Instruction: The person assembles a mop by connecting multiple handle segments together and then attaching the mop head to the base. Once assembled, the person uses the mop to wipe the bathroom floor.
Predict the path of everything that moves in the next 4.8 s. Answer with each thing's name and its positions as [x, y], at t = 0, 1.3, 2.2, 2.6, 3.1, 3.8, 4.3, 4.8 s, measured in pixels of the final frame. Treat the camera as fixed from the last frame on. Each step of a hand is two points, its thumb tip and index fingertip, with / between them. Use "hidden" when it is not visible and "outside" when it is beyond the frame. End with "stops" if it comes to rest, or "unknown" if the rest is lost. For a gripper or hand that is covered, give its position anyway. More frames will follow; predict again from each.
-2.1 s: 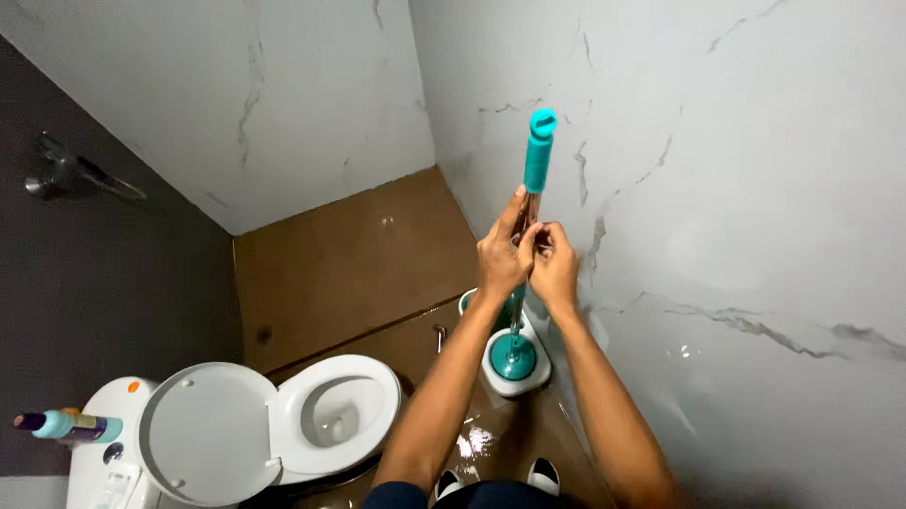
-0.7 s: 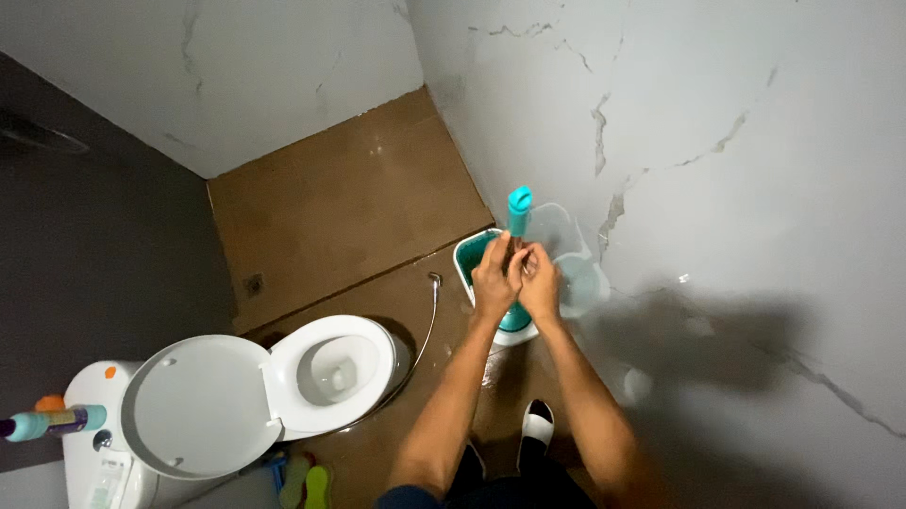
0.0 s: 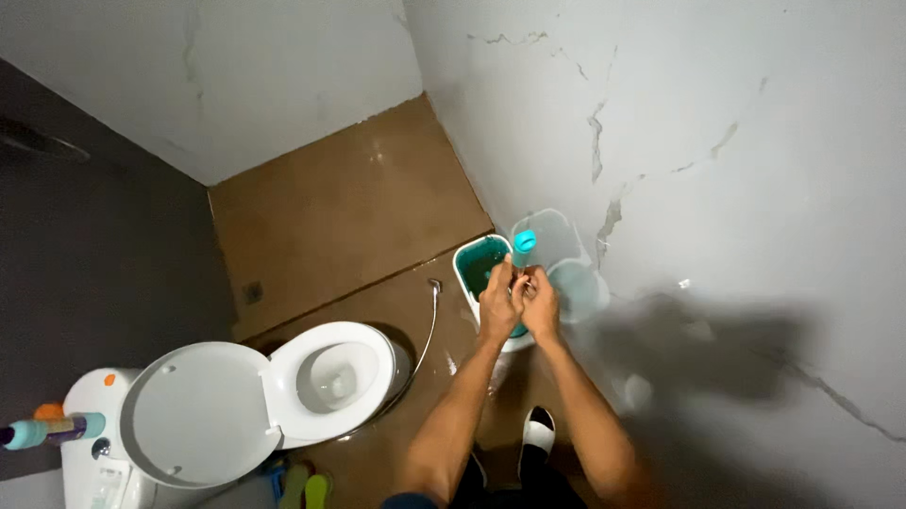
teal spin mop with metal handle: [518, 283] [532, 263] [535, 266] [525, 266] [518, 271] [505, 268] [510, 279] [512, 287]
left hand: [523, 279]/[506, 253] [553, 233]/[514, 191] [548, 241]/[531, 201] [540, 245]/[517, 213] [530, 251]/[505, 225] [515, 256]/[496, 233] [514, 271]/[501, 255] [517, 281]/[501, 262]
right hand: [516, 279]/[521, 275] [534, 242]/[535, 230] [533, 244]/[535, 240] [527, 247]/[530, 245] [521, 255]/[522, 254] [509, 259]/[510, 255] [510, 273]/[510, 274] [513, 277]/[512, 280]

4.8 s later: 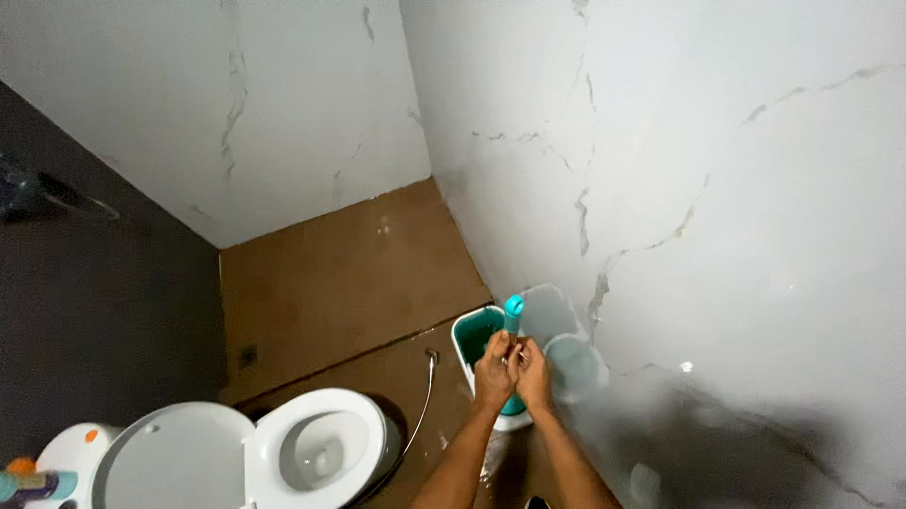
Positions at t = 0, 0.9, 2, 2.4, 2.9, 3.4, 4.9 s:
teal spin mop with metal handle: [512, 355] [511, 361] [514, 334] [515, 329] [509, 326] [503, 337] [504, 365]
left hand: [517, 348]/[502, 329] [521, 356]/[502, 329] [527, 304]/[502, 264] [526, 303]/[507, 268] [521, 303]/[499, 275] [512, 325]/[494, 299] [509, 359]/[493, 336]
right hand: [514, 345]/[513, 348] [511, 353]/[514, 342] [515, 309]/[516, 297] [515, 307]/[519, 303] [509, 311]/[512, 312] [506, 326]/[509, 323] [501, 360]/[509, 358]

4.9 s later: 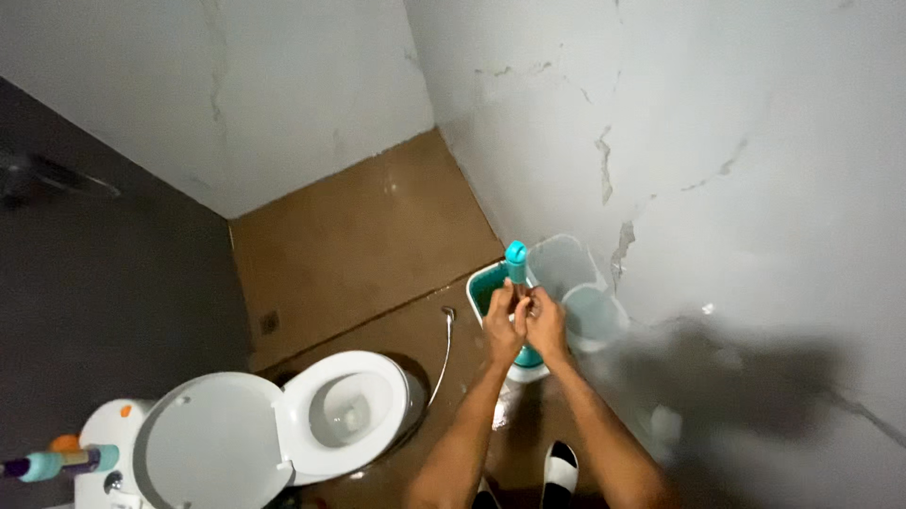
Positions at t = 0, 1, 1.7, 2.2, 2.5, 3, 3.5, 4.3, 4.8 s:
teal spin mop with metal handle: [521, 305] [537, 272] [537, 272] [529, 272] [524, 273] [526, 285] [525, 297] [530, 299] [532, 292]
left hand: [527, 299]/[509, 276] [553, 258]/[523, 201] [553, 244]/[522, 194] [539, 249]/[512, 212] [534, 257]/[512, 225] [532, 277]/[513, 254] [531, 288]/[516, 264] [537, 288]/[517, 253] [550, 272]/[516, 226]
right hand: [518, 301]/[526, 298] [544, 258]/[544, 244] [543, 251]/[546, 238] [532, 255]/[534, 250] [527, 262]/[530, 256] [525, 282]/[528, 278] [525, 292]/[531, 291] [533, 289]/[533, 278] [541, 277]/[542, 265]

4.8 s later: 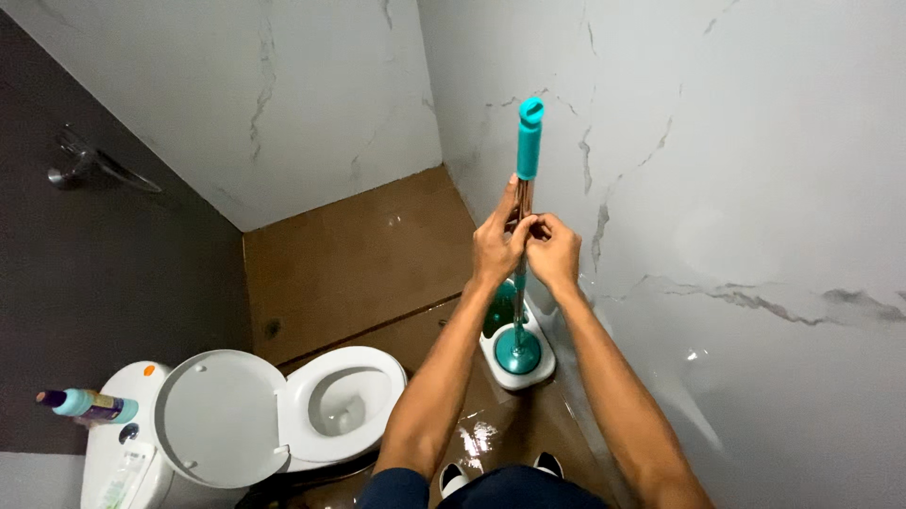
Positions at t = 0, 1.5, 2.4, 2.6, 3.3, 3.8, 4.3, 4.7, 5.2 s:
teal spin mop with metal handle: [522, 238] [524, 234] [515, 276] [514, 281] [515, 285] [528, 250] [539, 242] stops
left hand: [537, 219]/[511, 177] [533, 223]/[517, 185] [519, 267]/[508, 242] [518, 272]/[508, 249] [516, 276]/[505, 247] [535, 231]/[520, 191] [551, 223]/[529, 174] [548, 223]/[534, 181] [542, 230]/[528, 198]
right hand: [530, 228]/[530, 220] [525, 230]/[529, 225] [515, 278]/[518, 277] [514, 283]/[516, 281] [513, 278]/[515, 270] [533, 238]/[536, 229] [542, 229]/[546, 220] [543, 229]/[546, 219] [536, 234]/[539, 229]

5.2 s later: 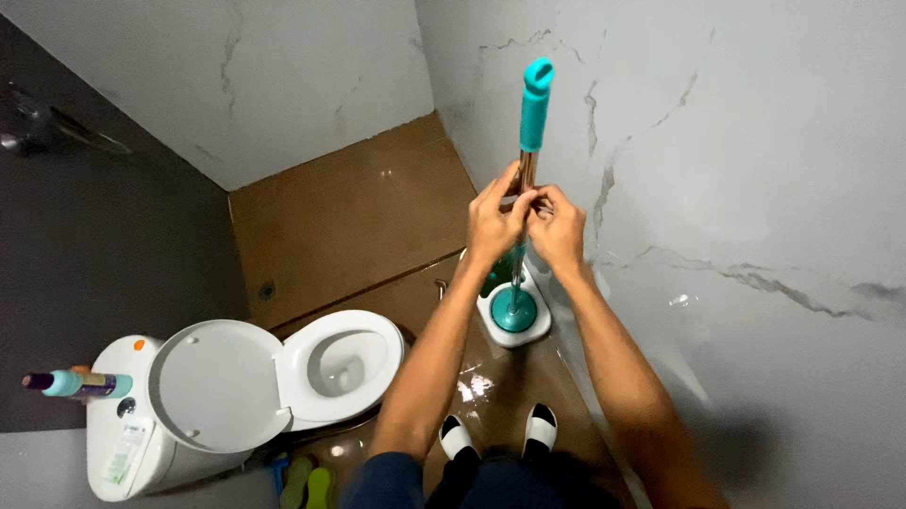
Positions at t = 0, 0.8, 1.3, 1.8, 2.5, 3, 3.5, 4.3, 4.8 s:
teal spin mop with metal handle: [524, 206] [514, 226] [507, 249] [506, 255] [514, 243] [520, 232] [529, 218] [534, 218] [529, 235]
left hand: [533, 194]/[518, 160] [521, 223]/[501, 193] [510, 246]/[496, 222] [509, 248]/[497, 223] [517, 232]/[503, 198] [528, 217]/[510, 172] [544, 196]/[522, 145] [544, 206]/[525, 166] [537, 227]/[520, 193]
right hand: [527, 198]/[531, 193] [517, 231]/[520, 223] [509, 252]/[509, 248] [508, 253]/[509, 250] [514, 239]/[522, 220] [521, 223]/[527, 205] [534, 201]/[541, 182] [536, 208]/[539, 203] [529, 231]/[532, 217]

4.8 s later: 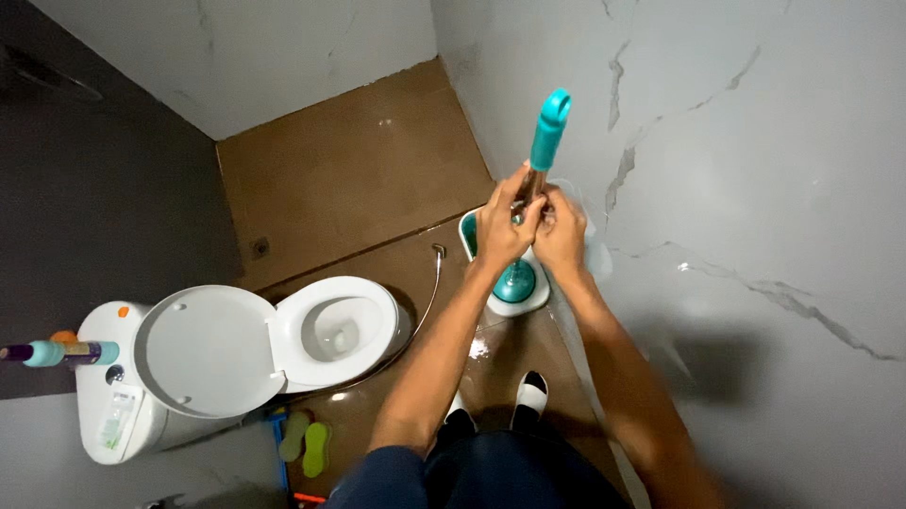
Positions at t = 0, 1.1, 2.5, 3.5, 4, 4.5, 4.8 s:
teal spin mop with metal handle: [532, 208] [517, 244] [533, 218] [534, 215] [533, 203] [525, 213] [518, 231]
left hand: [541, 199]/[525, 161] [522, 239]/[513, 216] [548, 200]/[519, 144] [549, 207]/[525, 157] [548, 198]/[521, 157] [533, 211]/[513, 177] [526, 228]/[509, 198]
right hand: [533, 203]/[537, 188] [518, 237]/[522, 232] [533, 205]/[542, 183] [533, 207]/[544, 200] [530, 197]/[540, 197] [522, 213]/[532, 208] [516, 231]/[525, 223]

